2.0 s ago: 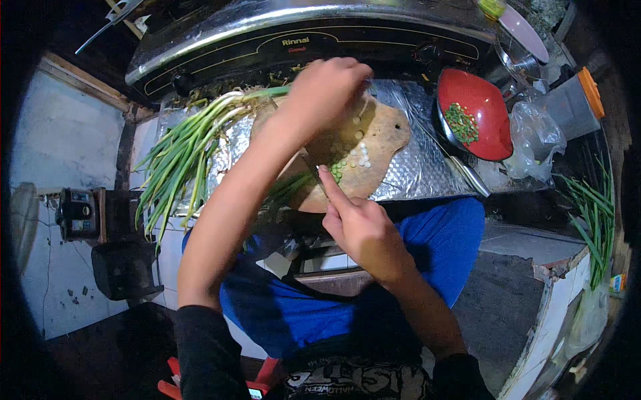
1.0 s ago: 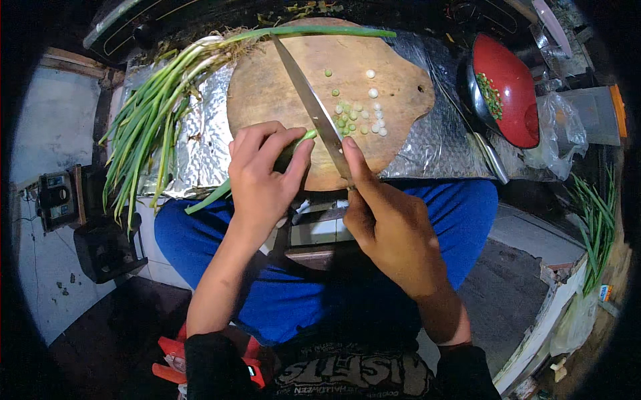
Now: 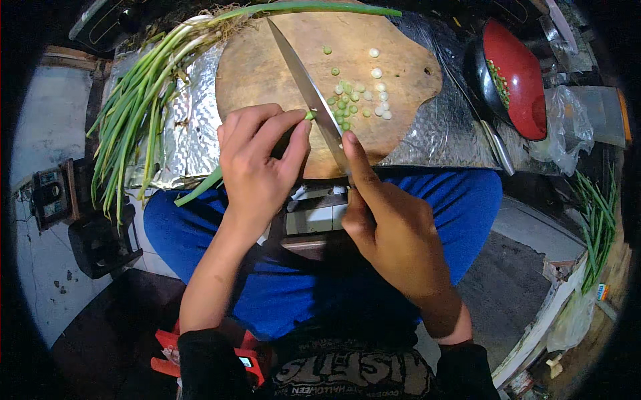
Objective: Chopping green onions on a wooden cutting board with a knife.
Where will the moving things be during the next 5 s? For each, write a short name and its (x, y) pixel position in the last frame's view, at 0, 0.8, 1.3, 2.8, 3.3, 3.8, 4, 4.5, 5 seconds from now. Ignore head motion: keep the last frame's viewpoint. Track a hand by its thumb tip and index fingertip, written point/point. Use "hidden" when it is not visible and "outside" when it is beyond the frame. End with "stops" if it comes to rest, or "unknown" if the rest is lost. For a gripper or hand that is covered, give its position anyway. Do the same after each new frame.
large steel kitchen knife: (317, 106) (313, 99) (314, 105) (300, 100) (302, 102) (294, 102) (292, 94) (306, 100) (290, 106)
trimmed green onion stalk: (278, 146) (280, 146) (277, 147) (274, 150) (273, 153) (271, 153) (270, 155) (264, 152) (264, 155)
left hand: (301, 128)/(297, 114) (302, 130)/(297, 119) (301, 130)/(295, 119) (297, 134)/(292, 124) stops
right hand: (342, 218)/(352, 135) (346, 192)/(336, 113) (347, 195)/(339, 118) (327, 180)/(318, 107) (331, 173)/(321, 104) (326, 184)/(315, 114) (320, 174)/(310, 103) (334, 171)/(326, 101) (322, 184)/(307, 113)

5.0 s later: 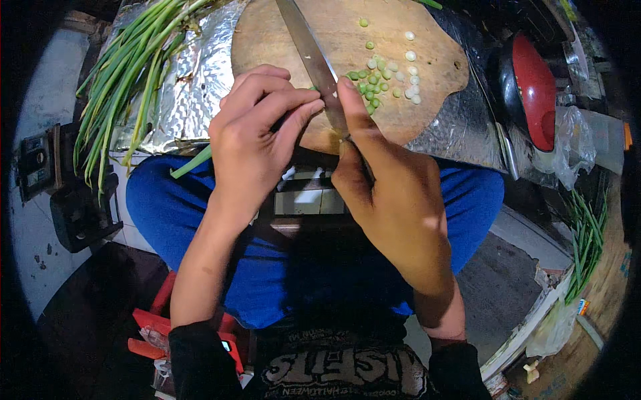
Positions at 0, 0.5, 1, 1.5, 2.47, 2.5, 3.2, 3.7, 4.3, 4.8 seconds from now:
large steel kitchen knife: (319, 70) (319, 61) (417, 60) (428, 73) (437, 79) (438, 78) (469, 87) (479, 83) (405, 105) (349, 131)
trimmed green onion stalk: (277, 122) (271, 120) (212, 137) (205, 130) (301, 91) (303, 91) (293, 85) (279, 95) (283, 89) (283, 118)
thick dark green onion leaf: hidden hidden hidden hidden hidden hidden (282, 66) outside outside outside
left hand: (311, 106)/(309, 94) (310, 109)/(306, 94) (315, 93)/(314, 77) (323, 76)/(326, 51) (333, 87)/(327, 68) (334, 86)/(331, 67) (281, 71)/(281, 57) outside (299, 86)/(292, 63) (301, 111)/(297, 94)
right hand: (340, 161)/(341, 79) (334, 149)/(344, 71) (422, 141)/(437, 68) (428, 154)/(447, 90) (431, 164)/(455, 100) (432, 163)/(456, 100) (465, 152)/(484, 107) (475, 151)/(494, 106) (415, 216)/(450, 152) (365, 246)/(390, 173)

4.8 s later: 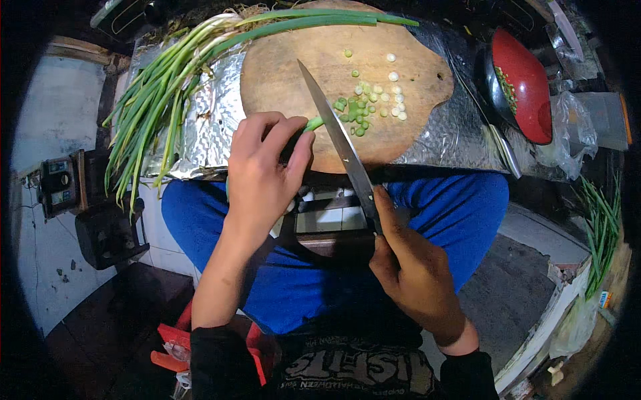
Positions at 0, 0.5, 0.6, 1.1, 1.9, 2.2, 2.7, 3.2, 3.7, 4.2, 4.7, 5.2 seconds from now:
large steel kitchen knife: (347, 152) (346, 161) (348, 166) (329, 171) (334, 160) (323, 140) (337, 159) (328, 146) (353, 138) (338, 150) (323, 129) (333, 139)
right hand: (370, 253)/(382, 185) (379, 277)/(380, 215) (380, 284)/(383, 219) (385, 291)/(375, 218) (382, 275)/(376, 211) (372, 256)/(362, 187) (394, 264)/(387, 207) (376, 260)/(367, 189) (389, 244)/(378, 175) (386, 258)/(370, 191) (366, 241)/(350, 164) (384, 250)/(365, 181)

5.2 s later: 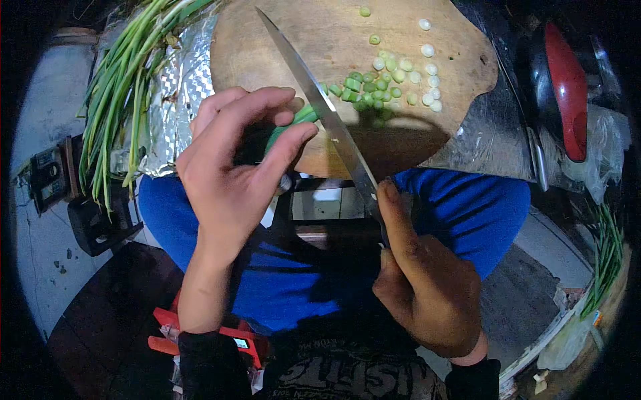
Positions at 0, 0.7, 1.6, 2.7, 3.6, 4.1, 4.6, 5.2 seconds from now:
large steel kitchen knife: (335, 128) (323, 107) (327, 126) (328, 129) (334, 138) (313, 99) (321, 121) (311, 111)
trimmed green onion stalk: (272, 138) (273, 139) (273, 138) (264, 139) (264, 150) stops
left hand: (297, 133)/(279, 96) (297, 134)/(281, 101) (296, 132)/(280, 104) (299, 134)/(280, 104) (291, 131)/(288, 116) stops
right hand: (392, 270)/(378, 192) (377, 254)/(359, 169) (380, 262)/(367, 178) (385, 256)/(365, 182) (384, 272)/(371, 196) (363, 234)/(345, 141) (374, 254)/(355, 171) (363, 247)/(344, 158)

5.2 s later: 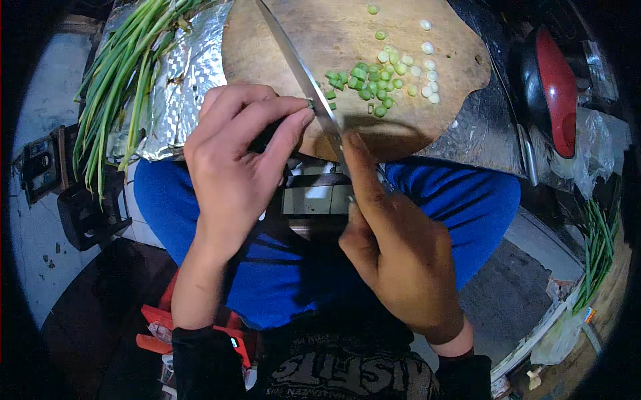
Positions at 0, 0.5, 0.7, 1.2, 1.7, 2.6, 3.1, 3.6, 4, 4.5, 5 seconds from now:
large steel kitchen knife: (319, 98) (343, 101) (355, 102) (361, 100) (441, 88) (377, 103) (374, 106) (369, 72) (370, 92) (361, 74) (385, 73)
trimmed green onion stalk: (266, 133) (268, 143) (302, 104) (248, 92) (324, 101) (312, 95) (312, 96) (305, 98) (306, 97) (308, 99) (303, 96)
pile of green onion slices: (378, 79) (378, 79) (379, 81) (381, 77) (403, 74) (415, 73) stops
left hand: (296, 118)/(293, 104) (298, 118)/(294, 101) (295, 114)/(287, 99) (264, 70)/(258, 62) (349, 83)/(347, 69) (333, 86)/(331, 74) (334, 90)/(332, 77) (330, 88)/(327, 80) (334, 87)/(326, 78) stops
right hand: (363, 233)/(350, 142) (374, 225)/(374, 140) (385, 228)/(390, 146) (385, 221)/(399, 135) (443, 189)/(466, 120) (403, 225)/(417, 150) (395, 245)/(412, 165) (394, 204)/(401, 116) (404, 221)/(405, 146) (389, 198)/(393, 110) (406, 189)/(418, 106)

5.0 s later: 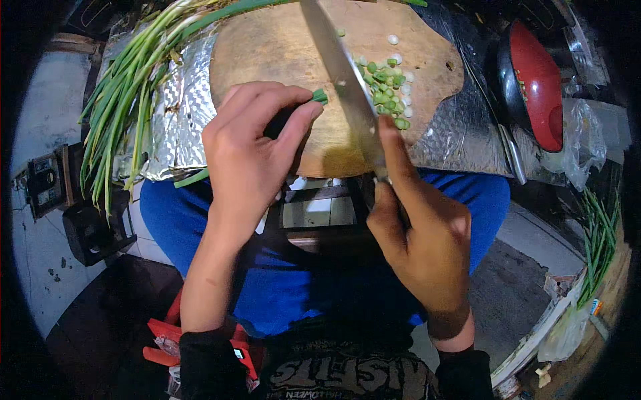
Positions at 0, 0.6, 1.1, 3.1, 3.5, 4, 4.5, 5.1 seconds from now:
large steel kitchen knife: (353, 92) (338, 109) (325, 81) (325, 108) (314, 87) (315, 102) (318, 110) (339, 79)
trimmed green onion stalk: (282, 119) (284, 123) (280, 131) (269, 128) stops
left hand: (310, 107)/(304, 98) (310, 110)/(305, 98) (307, 115)/(305, 102) (298, 118)/(291, 88) stops
right hand: (383, 198)/(383, 121) (375, 217)/(367, 138) (358, 182)/(354, 99) (364, 207)/(353, 131) (338, 182)/(333, 100) (353, 202)/(343, 117) (353, 224)/(346, 136) (358, 165)/(361, 90)

